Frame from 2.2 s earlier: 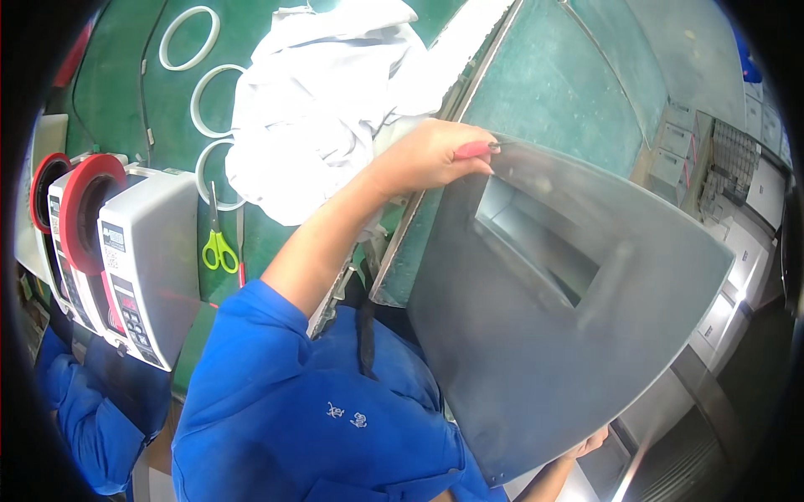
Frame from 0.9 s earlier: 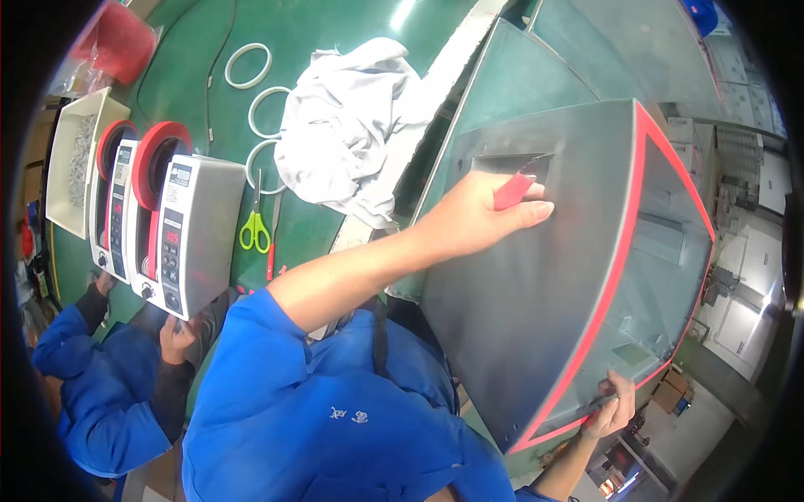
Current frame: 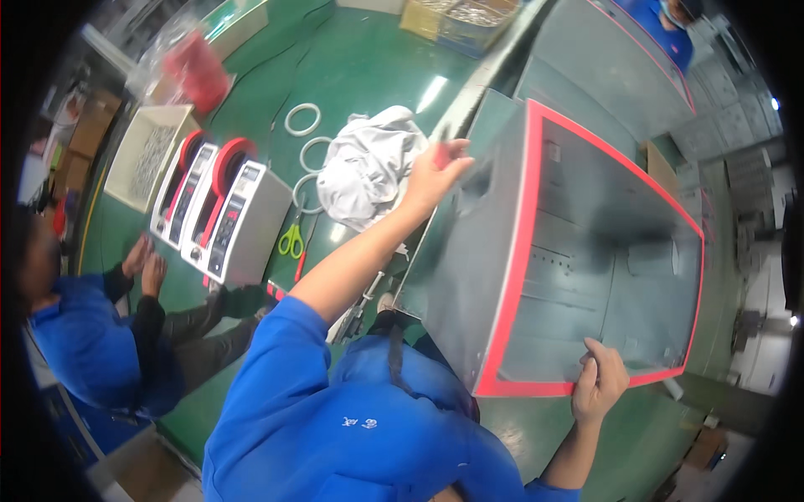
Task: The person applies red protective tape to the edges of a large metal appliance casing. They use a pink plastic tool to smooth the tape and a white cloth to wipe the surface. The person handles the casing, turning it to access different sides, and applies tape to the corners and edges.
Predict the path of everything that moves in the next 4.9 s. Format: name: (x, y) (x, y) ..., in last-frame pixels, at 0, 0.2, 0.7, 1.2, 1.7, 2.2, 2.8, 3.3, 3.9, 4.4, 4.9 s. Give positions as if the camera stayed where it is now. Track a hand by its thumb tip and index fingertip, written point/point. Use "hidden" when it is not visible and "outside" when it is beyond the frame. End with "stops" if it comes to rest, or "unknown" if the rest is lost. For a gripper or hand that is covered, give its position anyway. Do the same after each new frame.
metal casing with red-taped rim: (565, 251) (552, 253) stops
pink utility knife: (442, 153) (468, 161) (460, 164) (484, 158) (487, 161) (486, 160) (487, 160) (483, 157) (478, 152) (481, 149) (470, 169)
left hand: (469, 161)/(465, 143) (492, 174)/(486, 150) (465, 175)/(466, 153) (479, 165)/(479, 152) (479, 164)/(480, 156) (481, 164)/(482, 155) (475, 165)/(477, 159) (478, 160)/(477, 157) (492, 150)/(496, 159) (495, 160)/(481, 146) (489, 155)/(499, 155)
right hand: (587, 361)/(590, 344) (593, 361)/(591, 344) (597, 355)/(595, 339) (599, 354)/(595, 340) (600, 357)/(596, 340) stops

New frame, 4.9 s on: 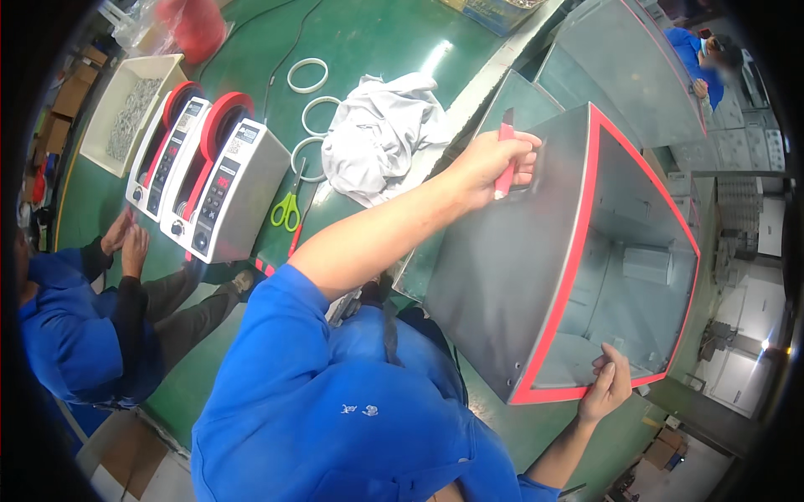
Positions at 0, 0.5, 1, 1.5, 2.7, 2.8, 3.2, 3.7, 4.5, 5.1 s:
metal casing with red-taped rim: (568, 260) (565, 259) (569, 260) (579, 259) (651, 297) (658, 308) (694, 353) (680, 316) (671, 288) (664, 287)
pink utility knife: (505, 157) (478, 140) (491, 158) (480, 155) (685, 394) (676, 390) (672, 383) (610, 302) (603, 281) (606, 281)
left hand: (529, 147)/(536, 148) (501, 137)/(502, 145) (517, 139)/(522, 146) (511, 138)/(517, 146) (689, 409)/(694, 371) (687, 405)/(682, 379) (675, 395)/(679, 363) (680, 313)/(681, 279) (678, 313)/(670, 289) (672, 316)/(680, 280)
right hand: (610, 363)/(605, 346) (608, 363)/(605, 347) (607, 365)/(607, 347) (581, 395)/(590, 361) (632, 334)/(633, 315) (628, 339)/(632, 321) (651, 393)/(674, 373) (615, 303)/(607, 295) (608, 283)/(598, 287) (610, 283)/(603, 285)

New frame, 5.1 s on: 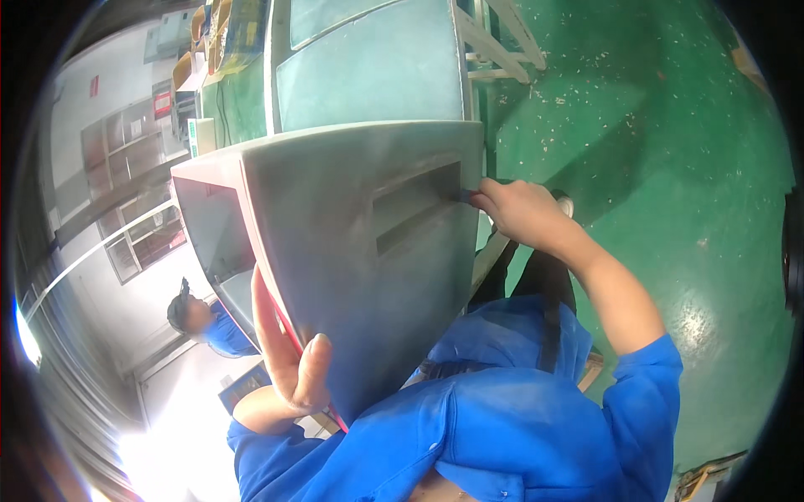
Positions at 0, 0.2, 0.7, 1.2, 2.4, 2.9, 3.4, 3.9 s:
metal casing with red-taped rim: (333, 251) (329, 242) (327, 239) (328, 251) (310, 287) (277, 337) (242, 354) (246, 257)
pink utility knife: (469, 196) (475, 194) (463, 209) (460, 215) (420, 261) (386, 349) (507, 334) hidden
left hand: (322, 337)/(254, 259) (321, 338)/(253, 258) (322, 346)/(256, 265) (323, 339)/(260, 255) (326, 322)/(264, 241) (326, 319)/(271, 238) (198, 353)/(156, 328) (261, 274)/(242, 260)
right hand: (476, 198)/(488, 198) (485, 201)/(495, 200) (469, 226)/(461, 198) (474, 227)/(468, 212) (416, 231)/(398, 217) (448, 162)/(417, 156) (551, 253)/(550, 239) (491, 346)/(520, 330)

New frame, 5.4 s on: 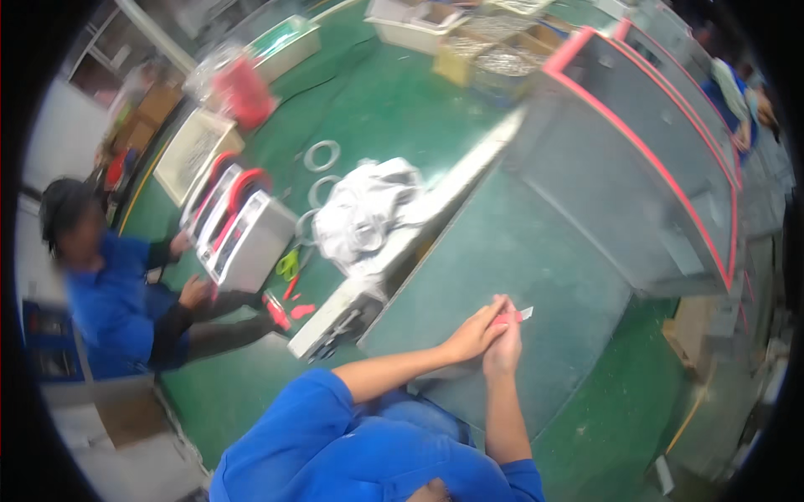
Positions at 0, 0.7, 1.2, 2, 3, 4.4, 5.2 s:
pink utility knife: (510, 318) (308, 278) stops
bare gray metal casing: hidden hidden outside outside outside (247, 486) outside
left hand: (502, 327)/(503, 297) (323, 300)/(310, 282) (345, 401)/(338, 385) outside outside outside (188, 484)/(210, 467)
right hand: (513, 313)/(500, 298) (394, 359)/(394, 347) (356, 381)/(357, 382) (339, 500)/(343, 499) (210, 470)/(209, 462) (211, 443)/(222, 441) outside

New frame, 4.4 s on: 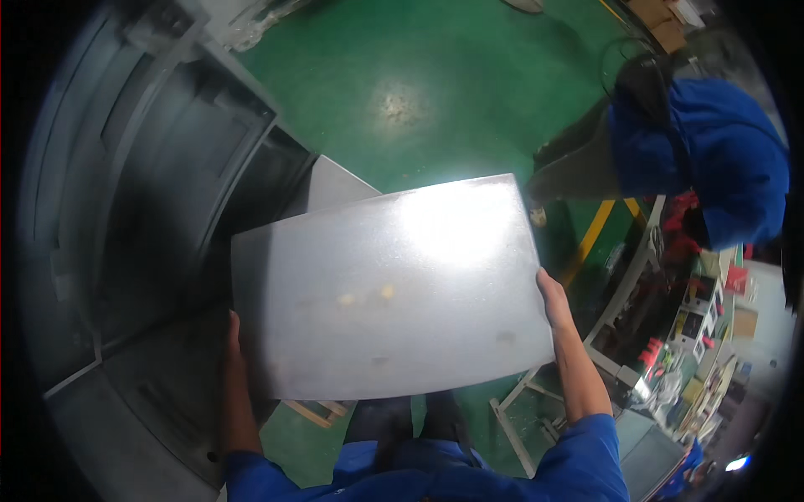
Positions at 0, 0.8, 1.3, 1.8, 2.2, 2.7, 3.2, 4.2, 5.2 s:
bare gray metal casing: (392, 291) outside outside (616, 501) (621, 490) (626, 484) (618, 470) (675, 479) (614, 492)
white cloth: (671, 388) (671, 388) (671, 388) (671, 388) (671, 388) (671, 388) (671, 388) (691, 422) outside
left hand: (232, 317)/(253, 313) (636, 405)/(603, 376) (688, 409)/(673, 412) (684, 427)/(671, 429) (686, 451)/(675, 453) (688, 446)/(679, 454) (676, 437)/(668, 442) (691, 420)/(699, 422) (656, 466)/(659, 471)
right hand: (540, 271)/(523, 274) outside outside outside outside outside outside (677, 472)/(684, 474) outside

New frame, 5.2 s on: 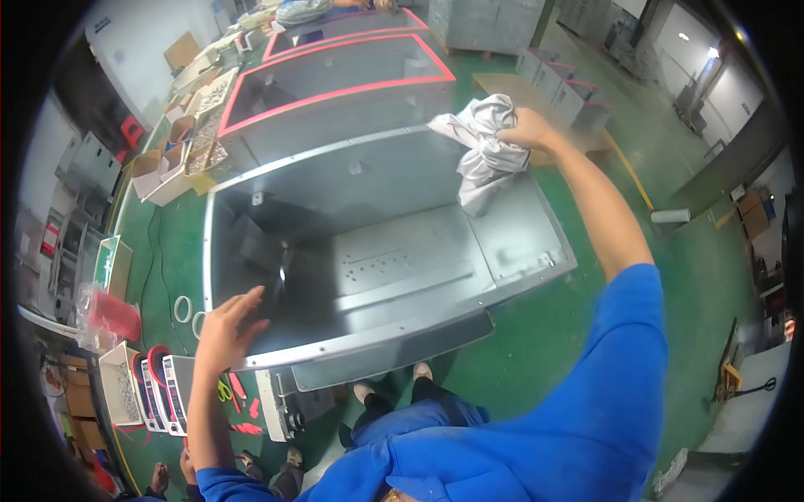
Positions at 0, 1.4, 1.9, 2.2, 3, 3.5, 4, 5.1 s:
bare gray metal casing: (383, 251) (386, 232) stops
white cloth: (485, 144) (236, 300) (280, 330) (325, 330) (234, 349) (215, 263) stops
left hand: (265, 326)/(261, 288) (212, 375)/(198, 337) (343, 393)/(319, 378) (399, 393)/(381, 359) (204, 360)/(203, 349) (267, 367)/(258, 357) (231, 434)/(232, 429) (187, 442)/(187, 439)
right hand: (501, 134)/(507, 119) (215, 366)/(187, 346) (324, 391)/(312, 386) (389, 379)/(398, 359) (372, 409)/(366, 389) (375, 404)/(367, 391) (364, 409)/(360, 404) (345, 423)/(345, 414)

